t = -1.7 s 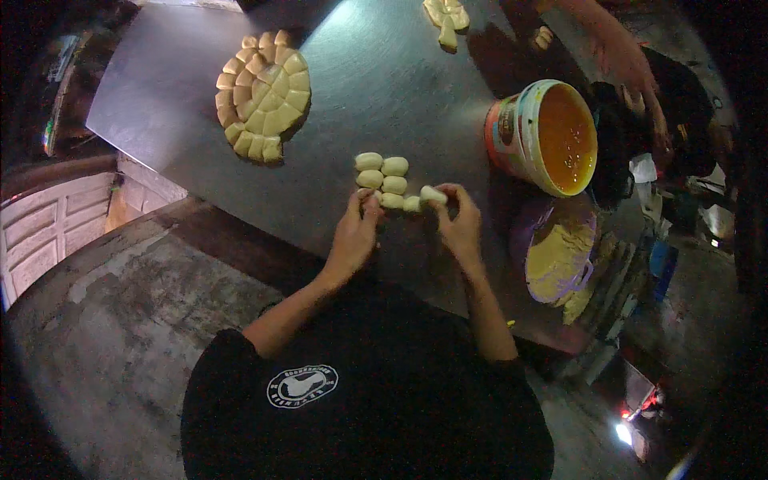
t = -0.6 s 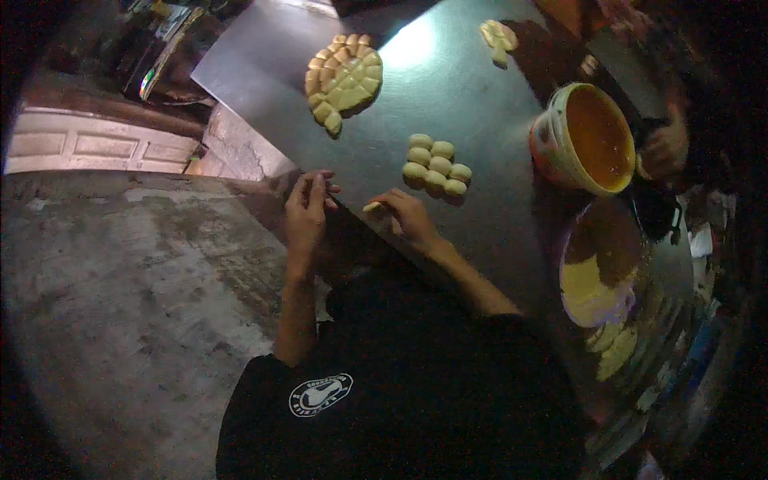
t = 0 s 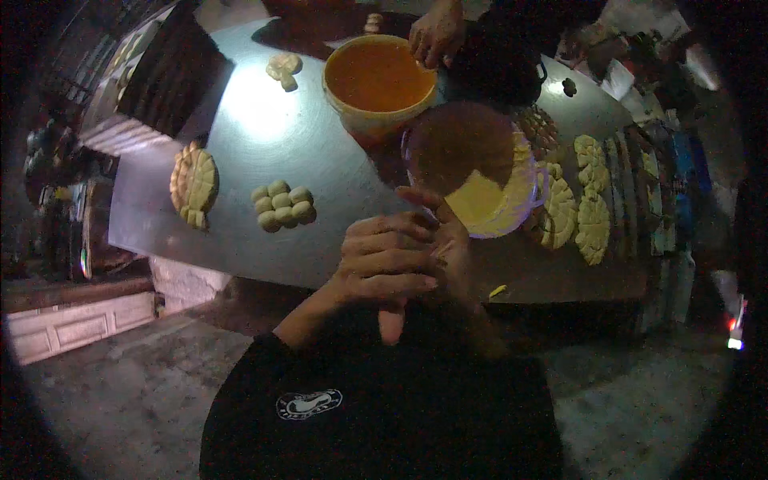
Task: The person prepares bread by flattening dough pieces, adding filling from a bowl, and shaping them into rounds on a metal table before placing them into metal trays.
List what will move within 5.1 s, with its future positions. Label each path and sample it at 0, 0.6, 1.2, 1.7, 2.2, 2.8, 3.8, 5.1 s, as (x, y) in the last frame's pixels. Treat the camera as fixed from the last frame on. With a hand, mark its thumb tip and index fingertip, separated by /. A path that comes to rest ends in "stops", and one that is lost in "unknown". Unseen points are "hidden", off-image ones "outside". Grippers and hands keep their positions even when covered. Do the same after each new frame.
cluster of shaped dough balls: (282, 205) (282, 205) (282, 205) (282, 205) (282, 205) (282, 205) (292, 207) (86, 147)
dough piece with dark filling: (357, 174) (452, 70) (456, 87) (403, 195) (346, 251) (248, 244) hidden hidden
left hand: (386, 339)/(418, 265) (397, 164)/(385, 135) (387, 147)/(394, 138) (373, 187)/(398, 187) (342, 246)/(351, 233) (242, 241)/(256, 228) (276, 206)/(279, 205) (109, 178)/(125, 172)
right hand: (409, 241)/(411, 192) (456, 66)/(454, 49) (459, 76)/(458, 74) (422, 216)/(422, 179) (369, 277)/(355, 269) (248, 249)/(227, 225) (308, 187)/(306, 185) (92, 117)/(89, 129)

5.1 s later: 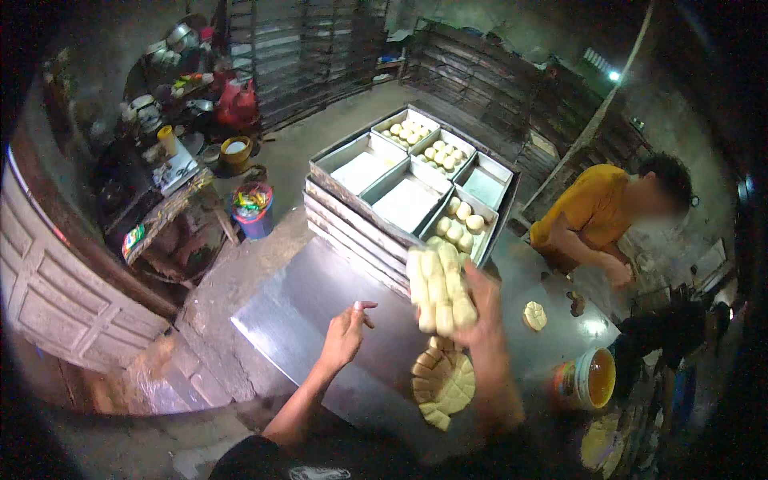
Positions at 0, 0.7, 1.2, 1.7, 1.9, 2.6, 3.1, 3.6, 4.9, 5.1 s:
cluster of shaped dough balls: (440, 288) (387, 198) (382, 215) (388, 200) (390, 195) (390, 195) hidden hidden hidden hidden
small dough piece: hidden hidden hidden hidden hidden (448, 432) (571, 456) (519, 435) stops
small dough piece: hidden hidden hidden hidden hidden hidden hidden (470, 434) (507, 365) (507, 365)
small dough piece: hidden hidden hidden hidden hidden hidden hidden hidden (457, 397) (522, 440)
left hand: (359, 304)/(372, 309) (393, 212)/(391, 204) (399, 227)/(390, 217) (391, 241)/(390, 216) (380, 305)/(383, 295) (443, 408)/(442, 387) (498, 437)/(488, 431) (458, 423)/(456, 417) (430, 362)/(444, 345) (465, 373)/(463, 359)
right hand: (473, 260)/(440, 255) (402, 198)/(392, 184) (397, 197)/(394, 177) (402, 193)/(400, 179) (459, 260)/(461, 254) (450, 444)/(462, 439) (572, 462)/(580, 456) (479, 431)/(483, 420) (439, 411)/(448, 405) (493, 452)/(499, 443)

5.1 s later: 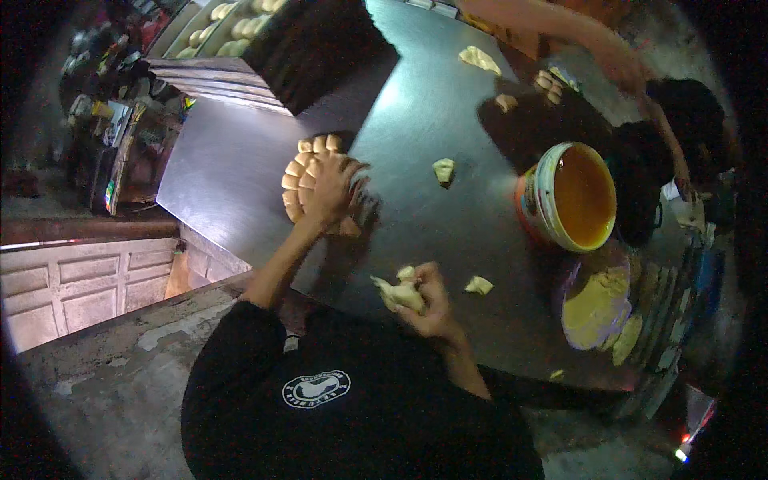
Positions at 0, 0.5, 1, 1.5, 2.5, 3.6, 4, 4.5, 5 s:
small dough piece: (479, 286) (479, 286) (479, 286) (479, 286) (479, 286) (479, 286) (479, 286) (473, 279) (551, 349)
small dough piece: (407, 275) (406, 277) (362, 262) stops
small dough piece: (398, 295) (547, 286) (405, 205) stops
small dough piece: hidden hidden hidden (431, 195) (462, 207) stops
small dough piece: hidden hidden hidden hidden (522, 217) (483, 234) stops
small dough piece: hidden hidden hidden hidden (512, 236) (399, 280) (543, 289) (517, 294) (517, 294)
small dough piece: hidden hidden hidden hidden (502, 245) (389, 290) (409, 269) (433, 244) (426, 237)
left hand: (365, 181)/(366, 164) (395, 287)/(396, 271) (339, 218)/(320, 179) (350, 218)/(321, 164) (346, 222)/(339, 171) (394, 302)/(399, 285) (357, 276)/(371, 258) (442, 256)/(448, 242) (535, 348)/(535, 328)
right hand: (393, 304)/(402, 291) (527, 292)/(552, 254) (352, 187)/(362, 178) (429, 208)/(440, 180) (540, 229)/(528, 205) (415, 273)/(415, 256) (550, 291)/(558, 279) (469, 276)/(481, 277) (538, 345)/(545, 328)

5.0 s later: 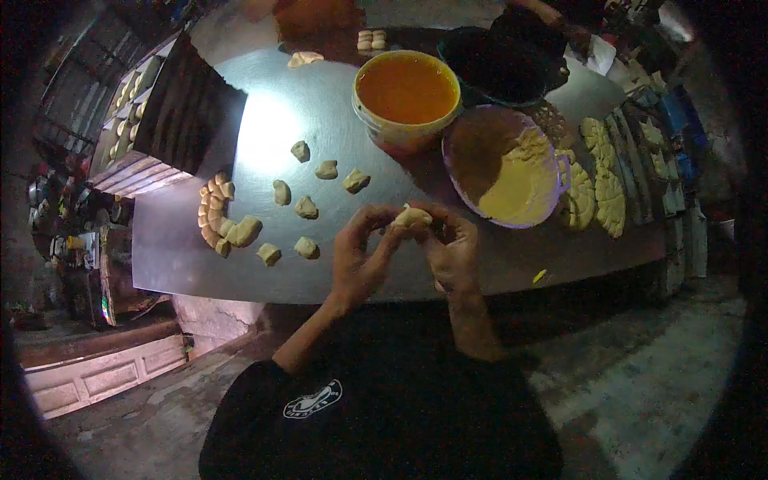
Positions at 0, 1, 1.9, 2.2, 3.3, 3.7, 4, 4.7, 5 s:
small dough piece: (412, 217) hidden (358, 179) (435, 209) (381, 227) (382, 236) (371, 235) stops
small dough piece: (420, 211) (420, 211) (420, 211) (420, 211) (420, 211) (420, 211) (420, 211) (449, 231) (490, 223)
left hand: (402, 229)/(397, 211) (357, 191)/(360, 180) (325, 169)/(362, 172) (432, 224)/(436, 195) (371, 217)/(393, 215) (365, 224)/(374, 223) (347, 220)/(355, 218) (432, 236)/(433, 225) (471, 236)/(474, 215)
right hand: (413, 227)/(411, 206) (398, 115)/(397, 99) (379, 188)/(380, 163) (450, 231)/(446, 205) (381, 246)/(366, 199) (376, 236)/(383, 225) (405, 237)/(406, 224) (451, 243)/(458, 222) (485, 231)/(489, 209)

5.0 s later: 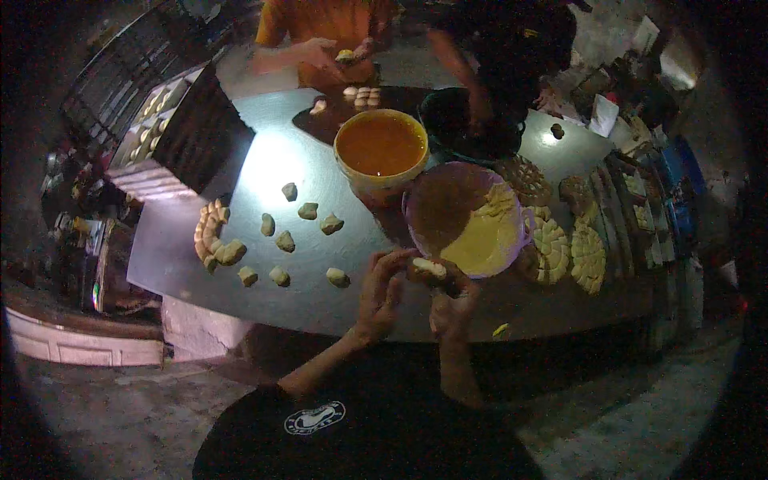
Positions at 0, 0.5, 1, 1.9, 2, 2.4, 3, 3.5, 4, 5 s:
small dough piece: (331, 224) (331, 224) (331, 224) (331, 224) (331, 224) (331, 224) (331, 224) (331, 224) (331, 224) (398, 274)
small dough piece: (430, 268) (341, 238) (378, 171) (361, 216) (374, 230) (402, 297) (360, 297) (345, 276) (337, 264) (335, 262)
left hand: (403, 275)/(409, 257) (353, 251)/(346, 220) (343, 259)/(351, 264) (353, 238)/(367, 212) (374, 251)/(382, 221) (397, 277)/(411, 277) (372, 286)/(382, 283) (325, 283)/(332, 277) (309, 268)/(317, 270) (374, 303)/(381, 269)
right hand: (422, 273)/(429, 255) (350, 226)/(354, 197) (374, 158)/(375, 156) (377, 249)/(370, 212) (386, 263)/(381, 229) (416, 316)/(407, 297) (376, 321)/(370, 277) (333, 297)/(338, 282) (355, 258)/(352, 248) (396, 281)/(400, 249)

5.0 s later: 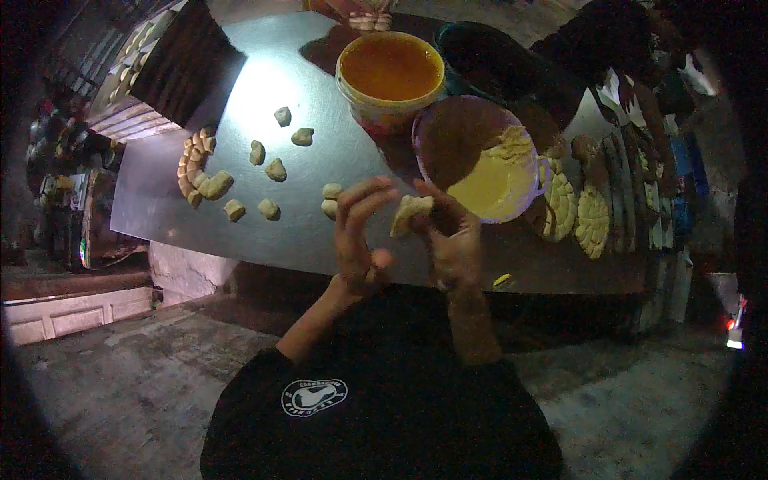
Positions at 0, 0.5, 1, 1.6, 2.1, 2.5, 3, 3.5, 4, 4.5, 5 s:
small dough piece: (302, 137) (302, 137) (302, 137) (302, 137) (302, 137) (302, 137) (302, 137) (302, 137) (302, 137) (303, 137) (411, 198)
small dough piece: (410, 212) (368, 168) (369, 89) (343, 115) (450, 189) (471, 250) (393, 214) (320, 193) (329, 178) stops
left hand: (388, 248)/(396, 206) (364, 193)/(362, 162) (353, 187)/(353, 186) (322, 119)/(359, 131) (441, 214)/(445, 178) (446, 223)/(454, 216) (394, 215)/(399, 196) (334, 206)/(345, 211) (310, 194)/(317, 195) (298, 212)/(295, 204) (386, 218)/(390, 188)
right hand: (407, 219)/(413, 183) (383, 164)/(386, 138) (381, 87)/(381, 80) (375, 120)/(384, 100) (453, 222)/(458, 185) (467, 264)/(467, 243) (404, 223)/(407, 188) (333, 215)/(334, 181) (353, 185)/(351, 176) (307, 138)/(301, 132) (410, 207)/(413, 185)

